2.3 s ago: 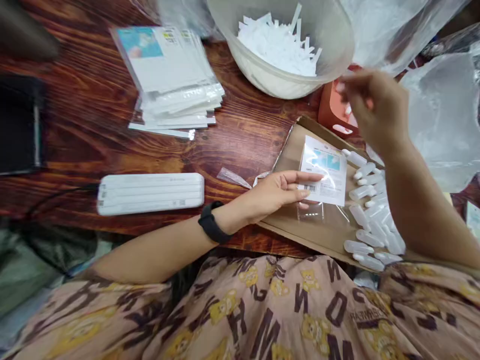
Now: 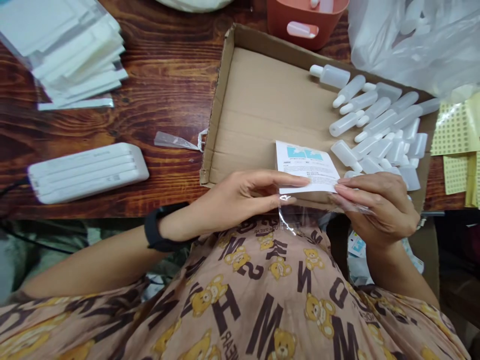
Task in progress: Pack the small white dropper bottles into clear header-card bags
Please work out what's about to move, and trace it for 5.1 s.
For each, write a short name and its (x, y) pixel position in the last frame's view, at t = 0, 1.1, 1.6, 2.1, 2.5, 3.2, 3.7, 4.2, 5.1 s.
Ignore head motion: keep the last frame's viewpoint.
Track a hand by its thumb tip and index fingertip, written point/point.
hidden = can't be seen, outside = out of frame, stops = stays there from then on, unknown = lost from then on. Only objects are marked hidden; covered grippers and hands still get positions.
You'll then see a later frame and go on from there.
clear header-card bag: (307, 178) (310, 165) (310, 168) (309, 157) (306, 152) (302, 143) (297, 145) (299, 141) (305, 142)
left hand: (289, 200)/(306, 181) (295, 175)/(288, 176) (296, 167)/(300, 152) (292, 172)/(301, 146) (293, 177)/(308, 150) (280, 185)/(309, 146) (278, 186)/(308, 149) (282, 180)/(307, 142) (293, 182)/(309, 145)
right hand: (331, 194)/(336, 189) (329, 196)/(331, 192) (334, 201)/(334, 200) (328, 199)/(336, 178) (296, 201)/(293, 197) (292, 171)/(295, 176) stops

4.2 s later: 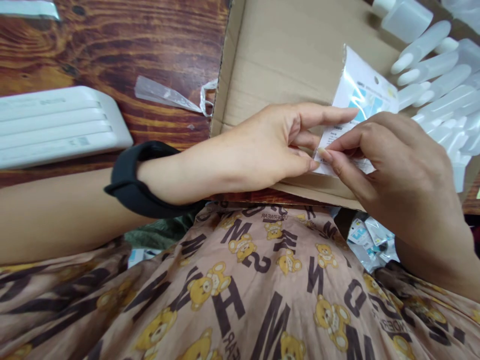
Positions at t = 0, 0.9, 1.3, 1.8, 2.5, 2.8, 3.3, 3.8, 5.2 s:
clear header-card bag: (358, 115) (365, 117) (387, 94) (389, 118) (351, 144) (351, 122) (350, 146) (349, 156) (332, 145)
left hand: (320, 169)/(363, 117) (336, 173)/(367, 123) (341, 157)/(372, 97) (365, 166)/(378, 110) (329, 154)/(352, 140) (323, 143)/(343, 122) (331, 162)/(344, 148) (337, 174)/(349, 144) (314, 188)/(343, 153)
right hand: (333, 153)/(331, 155) (334, 156)/(332, 158) (372, 163)/(376, 119) (368, 168)/(376, 164) (329, 232)/(310, 215) (425, 227)/outside (363, 182)/(364, 165) (370, 189)/(366, 181) (321, 176)/(326, 182)

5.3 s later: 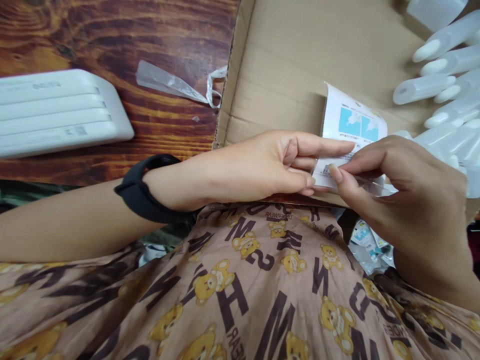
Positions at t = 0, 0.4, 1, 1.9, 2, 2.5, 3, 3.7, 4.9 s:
clear header-card bag: (353, 142) (351, 141) (351, 140) (354, 135) (354, 136) (357, 141) (362, 148) (378, 241) (400, 226)
left hand: (328, 192)/(361, 152) (336, 197)/(368, 153) (329, 190)/(364, 155) (333, 184)/(366, 153) (333, 186)/(365, 151) (338, 179)/(352, 127) (341, 191)/(352, 134) unknown
right hand: (337, 171)/(343, 180) (338, 169)/(345, 181) (336, 170)/(343, 180) (340, 167)/(344, 180) (337, 169)/(338, 179) (383, 214)/(403, 185) (408, 198)/(400, 215) (477, 317)/(478, 323) (419, 229)/(430, 239)

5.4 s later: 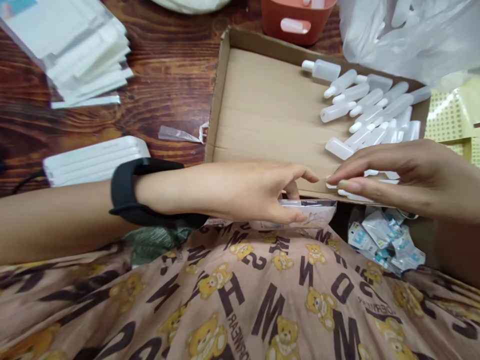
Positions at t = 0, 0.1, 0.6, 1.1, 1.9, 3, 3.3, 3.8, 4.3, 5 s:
clear header-card bag: (300, 215) (304, 216) (291, 222) (287, 217) (287, 216) (334, 175) (419, 257) hidden hidden hidden
small white dropper bottle: (340, 149) (340, 149) (340, 149) (340, 149) (340, 149) (340, 149) (340, 149) (340, 149) (340, 149) (329, 137)
left hand: (307, 218)/(316, 180) (303, 221)/(318, 185) (313, 219)/(317, 231) (303, 208)/(314, 219) (304, 209)/(313, 220) (330, 228)/(333, 233) (327, 259)/(337, 261) (309, 219)/(314, 220) (292, 157)/(300, 163) (322, 139)/(326, 145)
right hand: (343, 192)/(330, 192) (331, 210)/(324, 206) (319, 214)/(331, 211) (312, 200)/(321, 202) (312, 198)/(322, 202) (424, 191)/(389, 195) (473, 275)/(466, 266) (383, 193)/(376, 184) outside outside

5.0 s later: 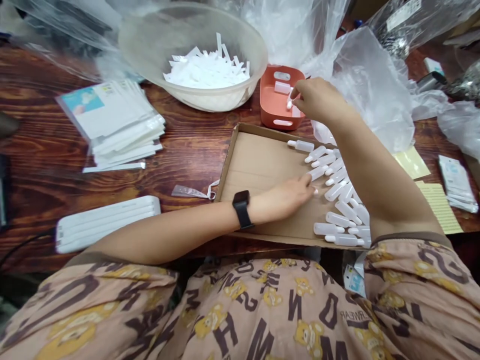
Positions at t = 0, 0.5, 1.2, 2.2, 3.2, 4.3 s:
clear header-card bag: (97, 110) (97, 110) (97, 110) (113, 107) (235, 157) (285, 191)
small white dropper bottle: (313, 191) (272, 180) (268, 197) (280, 204) (292, 208) hidden
small white dropper bottle: (291, 99) (286, 96) (282, 183) (292, 191) (307, 196) hidden
left hand: (308, 195)/(312, 197) (276, 171)/(277, 173) (276, 182)/(276, 173) (78, 95)/(79, 101) (248, 176)/(241, 184) (302, 215)/(300, 203)
right hand: (296, 95)/(298, 106) (273, 106)/(274, 98) (287, 210)/(295, 181) (288, 206)/(294, 194) (308, 210)/(312, 198) unknown

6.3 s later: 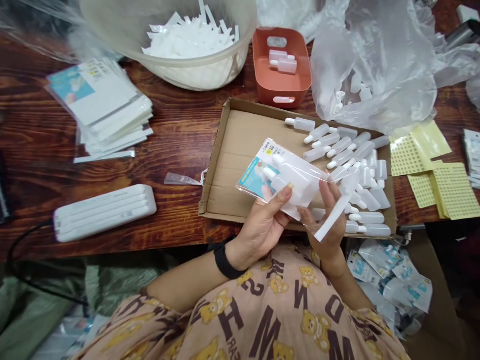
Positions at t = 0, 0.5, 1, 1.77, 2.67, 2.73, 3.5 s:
clear header-card bag: (285, 182) (294, 192) (307, 181) (293, 190) (279, 179) (279, 179) (263, 168)
left hand: (296, 184)/(290, 164) (305, 196)/(303, 176) (283, 182)/(296, 185) (269, 204)/(263, 166) (274, 195)/(282, 181) (275, 195)/(282, 180) (259, 181)/(268, 159)
right hand: (299, 206)/(323, 180) (298, 203)/(310, 177) (318, 203)/(311, 197) (308, 212)/(309, 193) (295, 212)/(290, 204) (284, 216)/(280, 211) (248, 210)/(257, 210)

